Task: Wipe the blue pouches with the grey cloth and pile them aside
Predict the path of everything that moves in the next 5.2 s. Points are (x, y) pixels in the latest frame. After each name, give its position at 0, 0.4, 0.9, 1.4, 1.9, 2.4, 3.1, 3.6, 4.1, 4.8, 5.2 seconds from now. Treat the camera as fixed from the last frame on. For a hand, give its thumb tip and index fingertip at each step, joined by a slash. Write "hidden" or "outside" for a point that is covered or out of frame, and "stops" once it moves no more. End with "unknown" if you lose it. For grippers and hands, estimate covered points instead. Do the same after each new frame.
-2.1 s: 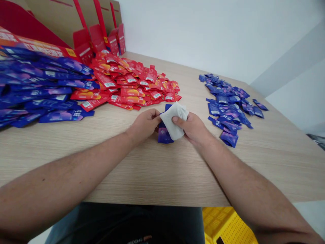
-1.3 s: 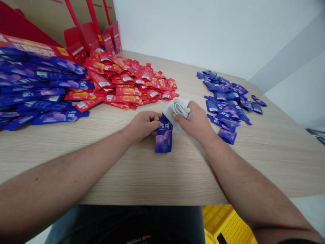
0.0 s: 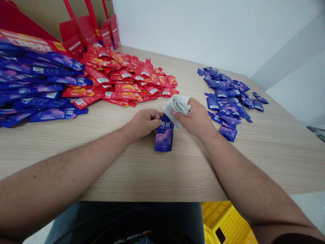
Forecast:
folded grey cloth: (176, 108) (168, 117) (161, 127) (167, 122) (170, 114) (172, 116) (162, 128) (155, 127) (156, 130) (184, 105) (182, 107)
blue pouch: (165, 134) (164, 130) (163, 121) (161, 124) (163, 130) (154, 124) (159, 115) (160, 116) (159, 116) (144, 104) (32, 45)
left hand: (163, 124)/(156, 125) (165, 117)/(158, 117) (161, 116)/(155, 116) (159, 115)/(153, 114) (161, 117)/(155, 117) (164, 112)/(160, 113) (158, 111)/(155, 112) (156, 110)/(154, 110) (155, 109)/(153, 110) (144, 95)/(142, 99) (45, 49)/(38, 46)
right hand: (172, 113)/(178, 112) (169, 120)/(172, 117) (164, 133)/(163, 129) (164, 131)/(164, 127) (170, 118)/(172, 114) (166, 119)/(166, 115) (162, 127)/(164, 122) (159, 132)/(157, 126) (159, 135)/(158, 129) (180, 108)/(185, 109) (178, 109)/(186, 111)

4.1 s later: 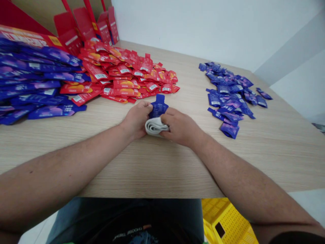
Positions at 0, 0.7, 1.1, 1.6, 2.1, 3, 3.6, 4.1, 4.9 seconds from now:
folded grey cloth: (155, 127) (184, 101) (182, 103) (180, 106) (178, 105) (217, 89) (214, 117) (174, 126) (189, 107)
blue pouch: (158, 113) (140, 99) (22, 38) (42, 54) (33, 44) hidden hidden hidden hidden
blue pouch: (232, 117) (232, 117) (232, 117) (232, 117) (232, 117) hidden hidden hidden (170, 119)
blue pouch: (219, 115) (219, 115) (219, 115) (219, 115) (219, 115) (209, 116) (201, 116) (151, 130) (158, 133)
blue pouch: (229, 129) (229, 129) (229, 129) (229, 129) (229, 129) (229, 129) (217, 138) (177, 152) (177, 147)
left hand: (154, 106)/(153, 106) (143, 91)/(141, 95) (37, 43)/(30, 40) (49, 70)/(52, 72) (135, 111)/(138, 113) (160, 120)/(160, 123) (161, 121)/(162, 123) (149, 128)/(156, 115) (161, 124)/(162, 114)
right hand: (159, 132)/(158, 126) (180, 104)/(185, 105) (178, 105)/(186, 108) (177, 107)/(184, 109) (176, 108)/(180, 107) (213, 90)/(216, 86) (212, 115)/(210, 116) (171, 125)/(171, 121) (185, 104)/(185, 106)

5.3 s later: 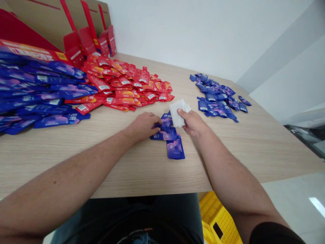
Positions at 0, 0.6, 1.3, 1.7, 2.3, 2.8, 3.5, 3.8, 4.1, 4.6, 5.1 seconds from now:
folded grey cloth: (179, 112) (175, 115) (167, 118) (168, 120) (178, 111) (184, 109) (173, 115) (172, 115) (169, 118) (171, 118) (169, 120)
blue pouch: (166, 121) (165, 123) (159, 114) (158, 113) (162, 128) (160, 115) (154, 117) (154, 116) (157, 124) (158, 137) (159, 125)
left hand: (159, 129)/(161, 125) (158, 129)/(162, 125) (160, 117)/(154, 119) (160, 119)/(155, 117) (161, 126)/(155, 125) (156, 115)/(154, 112) (158, 115)/(156, 110) (153, 110)/(154, 113) (158, 115)/(154, 119) (162, 125)/(157, 129) (161, 119)/(155, 122)
right hand: (175, 110)/(174, 109) (171, 112)/(173, 111) (163, 121)/(165, 116) (166, 123)/(169, 121) (170, 116)/(171, 110) (178, 109)/(178, 106) (168, 117)/(168, 111) (168, 116)/(169, 113) (167, 120)/(168, 117) (169, 117)/(170, 114) (166, 122)/(168, 118)

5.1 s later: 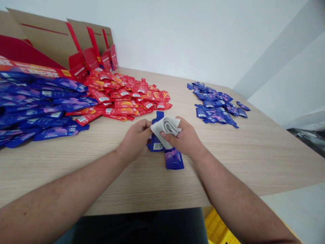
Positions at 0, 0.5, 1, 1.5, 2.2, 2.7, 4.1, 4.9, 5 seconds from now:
folded grey cloth: (166, 129) (162, 133) (161, 134) (174, 122) (166, 139) (183, 117) (177, 117) (166, 137) (166, 139)
blue pouch: (158, 134) (155, 125) (154, 120) (162, 143) (156, 124) (151, 125) hidden hidden hidden
blue pouch: (160, 148) (160, 148) (160, 148) (160, 148) (160, 148) (160, 148) (163, 144) (154, 143) (150, 141)
left hand: (158, 128)/(152, 131) (154, 125)/(149, 127) (151, 123)/(144, 127) (161, 138)/(155, 138) (152, 125)/(144, 126) (148, 121)/(141, 123) (158, 146)/(160, 133) (154, 135)/(152, 130) (154, 133)/(151, 127)
right hand: (163, 131)/(165, 127) (160, 139)/(162, 135) (158, 142)/(161, 137) (169, 125)/(170, 119) (163, 144)/(167, 140) (178, 118)/(181, 114) (175, 120)/(178, 115) (162, 141)/(163, 134) (161, 143)/(161, 136)

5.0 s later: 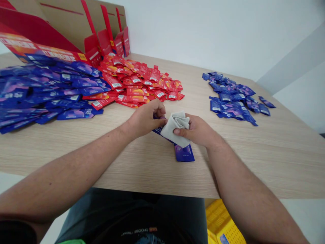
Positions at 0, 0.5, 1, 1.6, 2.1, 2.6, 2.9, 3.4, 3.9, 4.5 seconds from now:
folded grey cloth: (176, 128) (177, 121) (184, 112) (189, 108) (184, 112) (176, 120) (174, 122) (171, 124) (168, 128) (198, 105)
blue pouch: (162, 127) (162, 112) (164, 118) (166, 129) (166, 131) (164, 119) (164, 116) (165, 114) (164, 112) (173, 123)
left hand: (165, 121)/(162, 115) (161, 106)/(156, 101) (164, 116)/(159, 119) (165, 128)/(158, 127) (166, 127)/(160, 127) (165, 119)/(157, 118) (164, 117)/(156, 117) (163, 116)/(156, 115) (162, 114)/(154, 113) (170, 120)/(164, 120)
right hand: (172, 132)/(172, 125) (172, 123)/(173, 119) (178, 115)/(182, 110) (182, 112)/(186, 106) (177, 117)/(180, 112) (172, 126)/(176, 123) (170, 130)/(173, 127) (168, 131)/(172, 127) (167, 134)/(171, 130) (193, 103)/(193, 100)

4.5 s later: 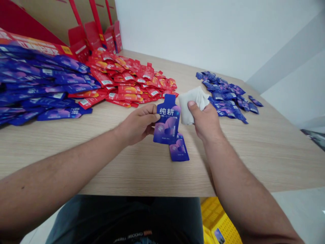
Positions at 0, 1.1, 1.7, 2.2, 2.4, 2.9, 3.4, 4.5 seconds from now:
folded grey cloth: (192, 104) (181, 110) (184, 109) (182, 108) (171, 120) (163, 129) (160, 129) (183, 109)
blue pouch: (167, 122) (165, 117) (163, 129) (162, 128) (162, 123) (162, 112) (159, 109) (166, 132)
left hand: (164, 120)/(157, 119) (163, 115)/(159, 115) (162, 126)/(156, 126) (162, 125)/(156, 125) (163, 119)/(157, 119) (158, 113)/(153, 114) (154, 111)/(149, 111) (163, 128)/(158, 126)
right hand: (187, 102)/(187, 99) (173, 112)/(178, 107) (175, 112)/(180, 105) (175, 113)/(178, 106) (169, 119)/(172, 116) (163, 131)/(165, 126) (163, 132)/(164, 128) (175, 112)/(179, 104)

